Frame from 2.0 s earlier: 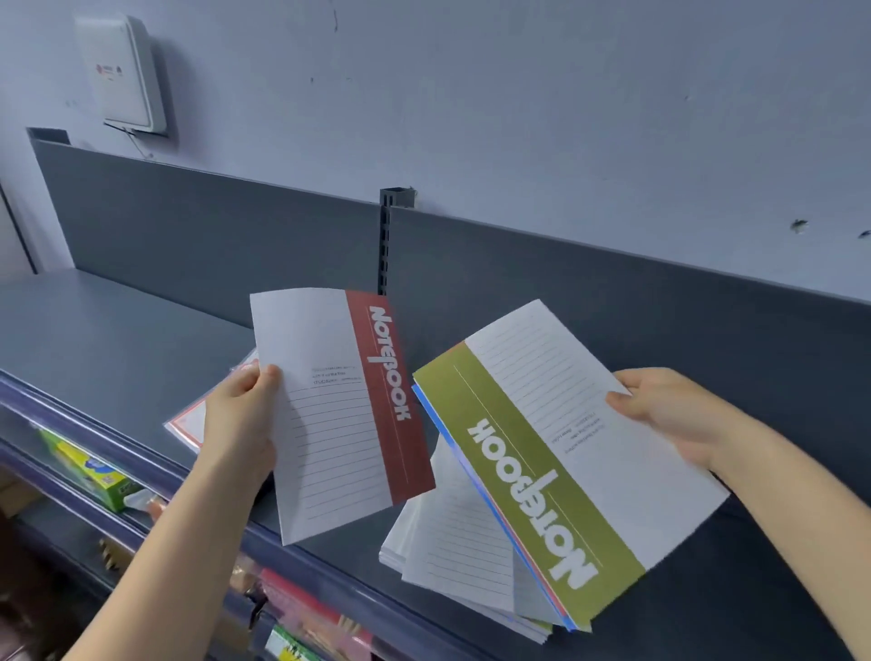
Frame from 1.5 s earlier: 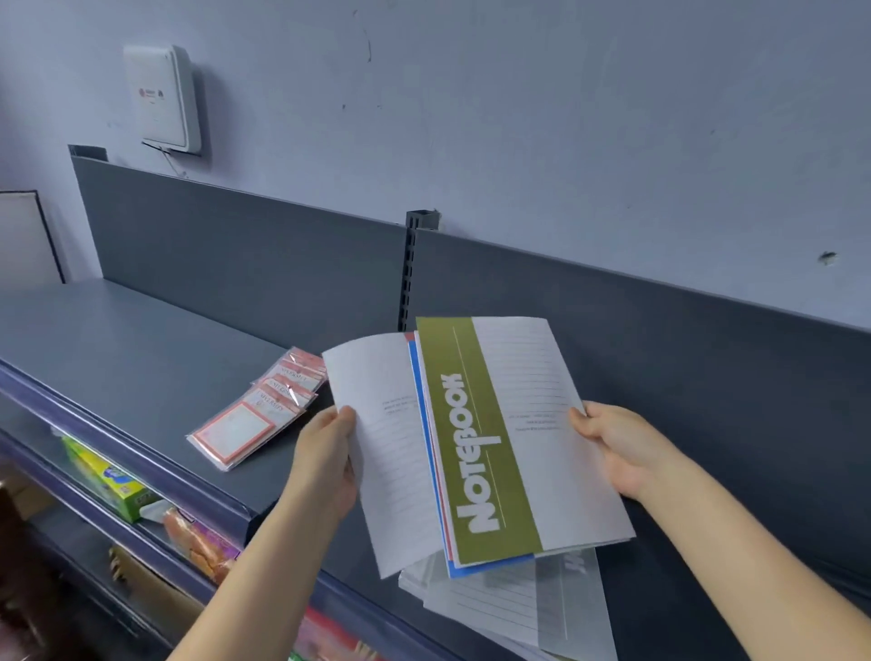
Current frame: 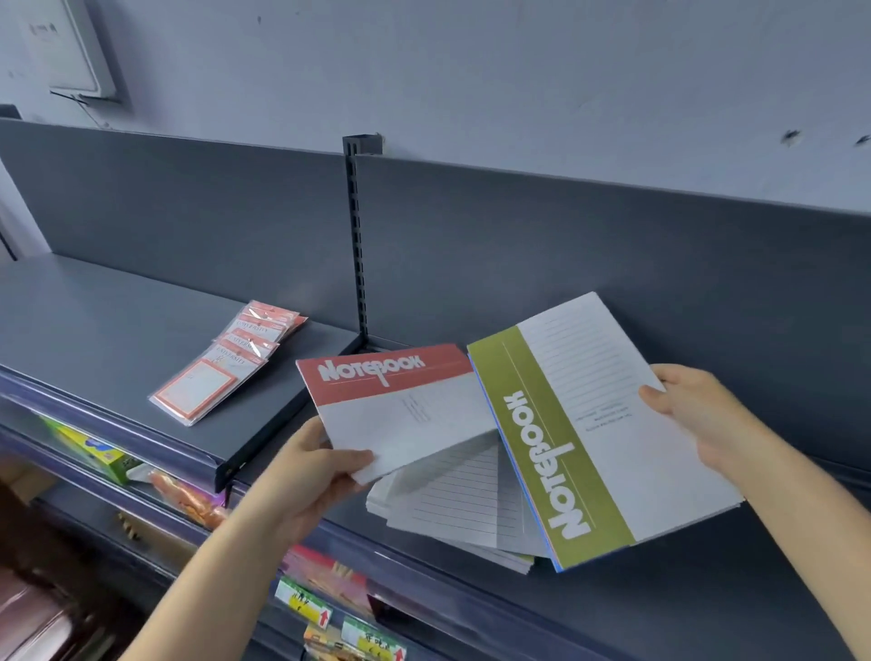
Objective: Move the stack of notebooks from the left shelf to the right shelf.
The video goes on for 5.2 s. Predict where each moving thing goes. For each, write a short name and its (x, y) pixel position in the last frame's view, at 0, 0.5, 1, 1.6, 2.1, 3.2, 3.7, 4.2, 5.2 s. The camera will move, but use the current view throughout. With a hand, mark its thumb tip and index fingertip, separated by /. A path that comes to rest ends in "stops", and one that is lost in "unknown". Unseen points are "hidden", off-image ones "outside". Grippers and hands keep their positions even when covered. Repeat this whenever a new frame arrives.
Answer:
red-banded white notebook: (401, 406) (454, 426) (464, 411) (529, 521) (529, 521) (529, 521) (491, 534) (492, 447) hidden
bunch of olive-banded notebooks: (596, 429) (660, 441) (717, 385) (732, 429) (625, 419) (481, 441) (472, 441) (499, 357) (487, 382)
pile of large grey-white notebooks: (452, 502) (452, 502) (452, 502) (452, 502) (452, 502) (452, 502) (370, 475) (408, 410) hidden
left hand: (370, 459)/(371, 414) (433, 462)/(431, 468) (352, 340)/(400, 318) (516, 334)/(531, 329) (553, 339)/(538, 343) (446, 436)/(429, 441) (449, 451)/(428, 448) (448, 400)/(427, 339) (439, 392)/(444, 357)
right hand: (640, 391)/(620, 382) (706, 410)/(683, 392) (780, 352)/(756, 336) (805, 397)/(769, 375) (611, 334)/(573, 335) (522, 447)/(515, 442) (510, 454)/(509, 446) (534, 409)/(555, 360) (525, 419)/(538, 371)

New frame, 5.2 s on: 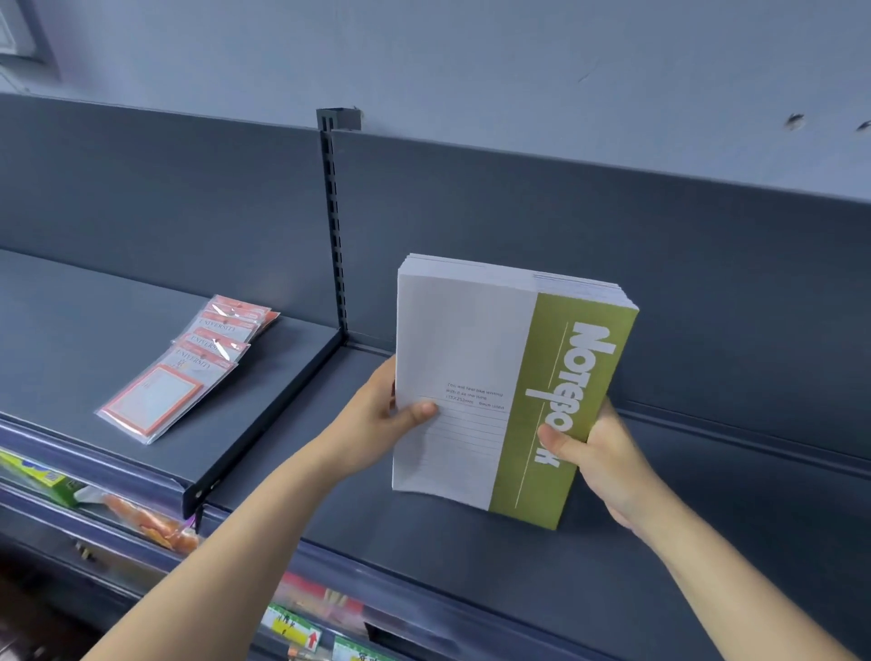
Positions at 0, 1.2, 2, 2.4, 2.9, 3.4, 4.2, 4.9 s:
bunch of olive-banded notebooks: (497, 388) (427, 444) (547, 465) stops
stack of green Gambit notepads: outside outside outside outside outside outside (855, 539) (699, 493)
left hand: (439, 398)/(443, 360) (514, 457)/(502, 429) outside outside outside outside (850, 563)/(750, 456) (681, 457)/(684, 458)
right hand: (533, 424)/(544, 371) (639, 480)/(632, 451) outside outside outside outside (824, 571)/(864, 452) (704, 480)/(696, 480)

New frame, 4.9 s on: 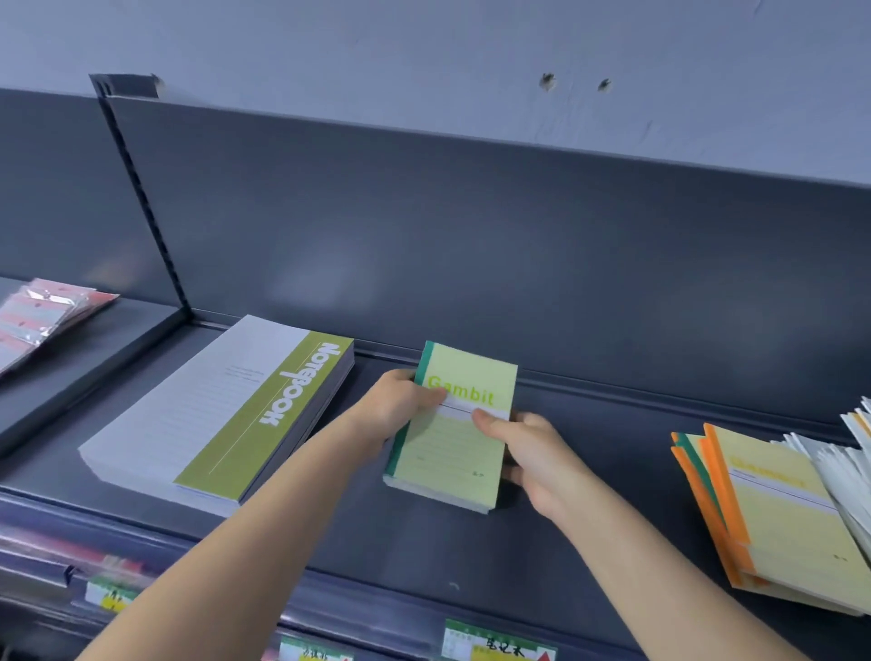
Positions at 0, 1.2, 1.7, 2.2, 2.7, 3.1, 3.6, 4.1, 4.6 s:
stack of green Gambit notepads: (455, 427) (432, 437) stops
stack of yellow Gambit notepads: (776, 515) (767, 517) (709, 504) (678, 496) (639, 466) (641, 474) (612, 417) (457, 402) (444, 409)
left hand: (444, 397)/(449, 397) (732, 519)/(722, 523) (683, 507)/(691, 509) (673, 533)/(631, 469) (655, 504)/(619, 411) (645, 489)/(608, 391) (623, 402)/(619, 386) (465, 376)/(465, 393) (441, 388)/(447, 402)
right hand: (468, 416)/(476, 419) (776, 509)/(767, 500) (727, 499)/(746, 501) (707, 514)/(709, 473) (671, 505)/(713, 417) (660, 521)/(675, 442) (643, 440)/(637, 404) (484, 403)/(471, 402) (470, 408)/(450, 399)

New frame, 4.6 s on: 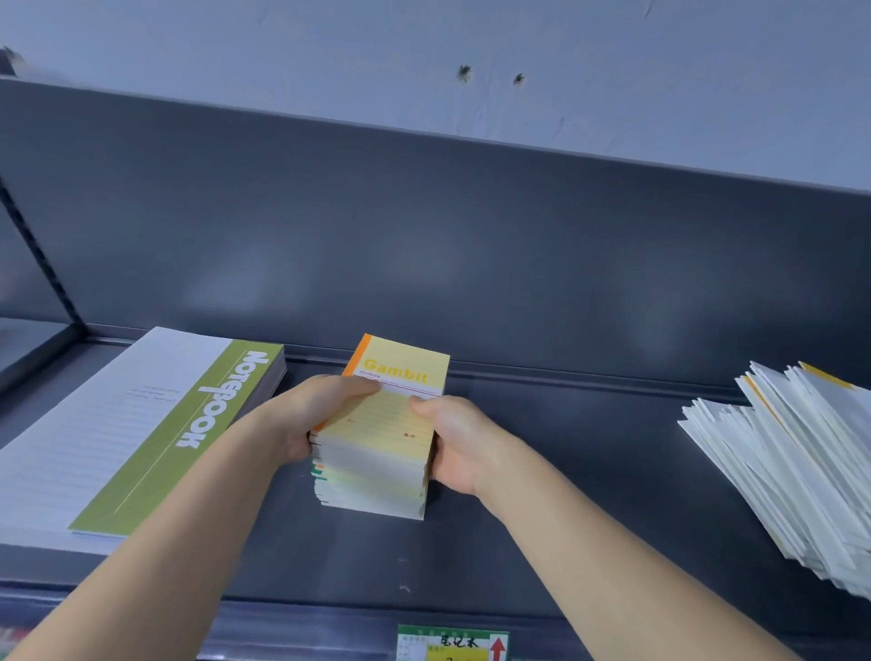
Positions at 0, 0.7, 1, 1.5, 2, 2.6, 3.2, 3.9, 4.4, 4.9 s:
stack of yellow Gambit notepads: (385, 409) (350, 409) (361, 395) stops
stack of grey-banded notebooks: (830, 436) (830, 436) (830, 436) outside outside (716, 394) (693, 402) (694, 407) (717, 412) (688, 422)
left hand: (379, 389)/(386, 402) (467, 375)/(469, 352) (614, 413)/(613, 392) (850, 423)/(825, 481) outside/(822, 443) (609, 433)/(577, 368) (633, 409)/(567, 325) (632, 419)/(586, 339) (637, 430)/(589, 345) (621, 434)/(614, 381)
right hand: (410, 406)/(389, 399) (542, 403)/(525, 405) outside outside outside (663, 424)/(673, 380) (624, 445)/(634, 377) (624, 399)/(642, 271) (680, 445)/(655, 362) (643, 435)/(645, 390)

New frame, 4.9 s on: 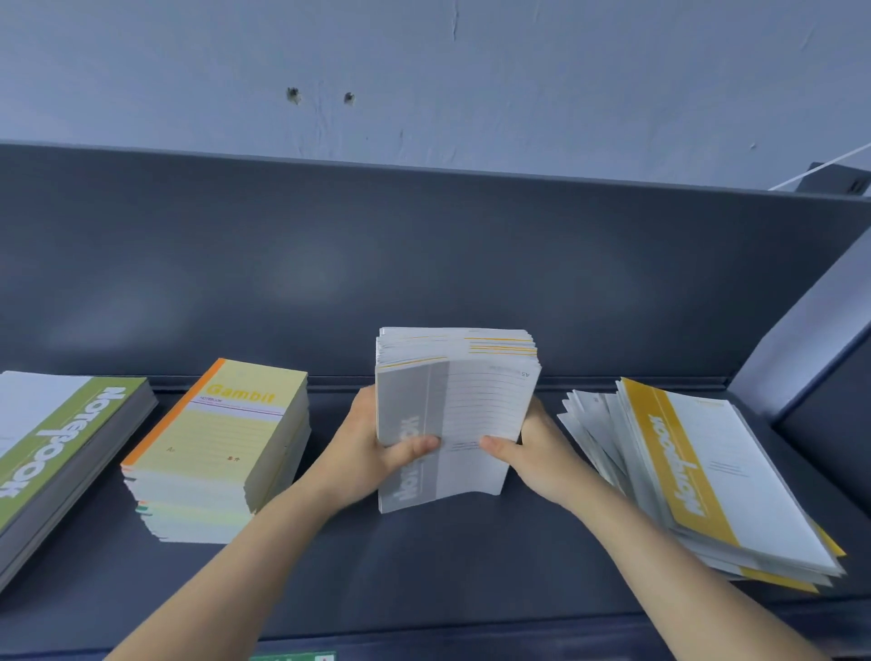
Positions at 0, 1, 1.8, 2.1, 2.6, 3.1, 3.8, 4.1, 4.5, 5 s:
stack of grey-banded notebooks: (452, 420) (431, 459) (439, 487) stops
stack of yellow-banded notebooks: (721, 474) (721, 474) (730, 470) (718, 466) (726, 424) (598, 328) (478, 376) (478, 383) stops
left hand: (446, 435)/(440, 384) (402, 429)/(372, 421) (669, 435)/(634, 476) (648, 466)/(641, 467) (655, 442)/(626, 397) (513, 353)/(483, 283) (468, 375)/(410, 301) (479, 377)/(420, 293) (466, 377)/(443, 327) (463, 381)/(441, 335)
right hand: (482, 434)/(477, 390) (501, 403)/(518, 409) (703, 479)/(720, 478) (711, 455)/(714, 454) (743, 443)/(715, 396) (591, 373)/(606, 315) (497, 411)/(515, 328) (480, 431)/(495, 349) (462, 312)/(538, 157) (503, 389)/(541, 288)

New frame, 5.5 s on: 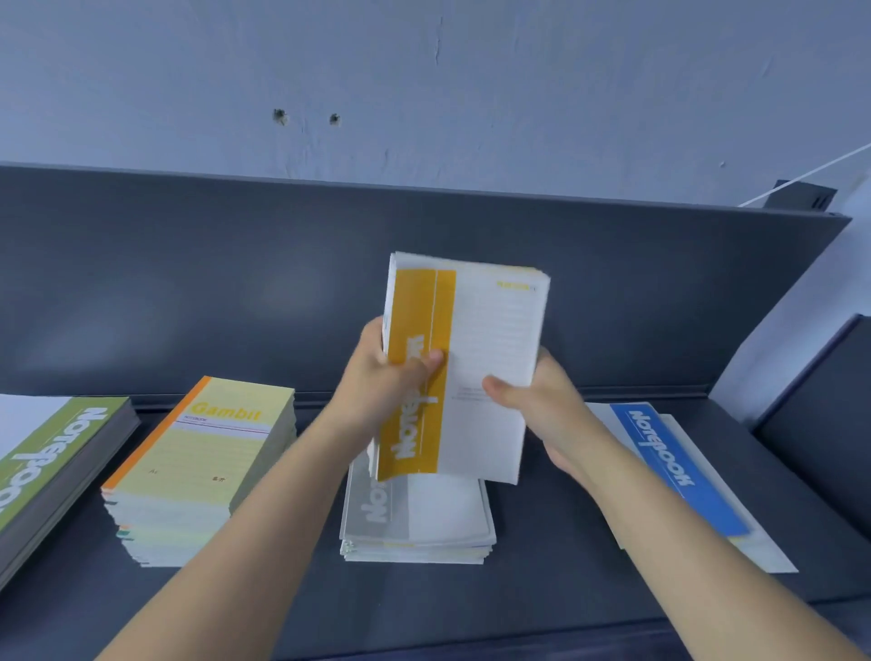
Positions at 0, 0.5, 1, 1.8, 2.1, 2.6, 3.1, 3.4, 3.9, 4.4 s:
stack of yellow-banded notebooks: (460, 371) (423, 436) (424, 448) stops
stack of blue-banded notebooks: (670, 474) (670, 474) (670, 474) (652, 483) (659, 480) (654, 479) (687, 420) (690, 448) (694, 459) (694, 457)
left hand: (442, 352)/(428, 331) (400, 386)/(402, 410) (396, 404)/(354, 356) (614, 506)/(608, 495) (614, 506)/(606, 493) (615, 506)/(600, 490) (676, 408)/(616, 364) (687, 447)/(631, 384) (682, 465)/(624, 382) (677, 470)/(631, 396)
right hand: (480, 381)/(483, 344) (442, 410)/(440, 413) (522, 400)/(544, 384) (699, 481)/(736, 493) (691, 480)/(687, 482) (673, 462)/(677, 464) (723, 459)/(719, 414) (703, 479)/(721, 417) (719, 445)/(794, 354) (717, 487)/(732, 393)

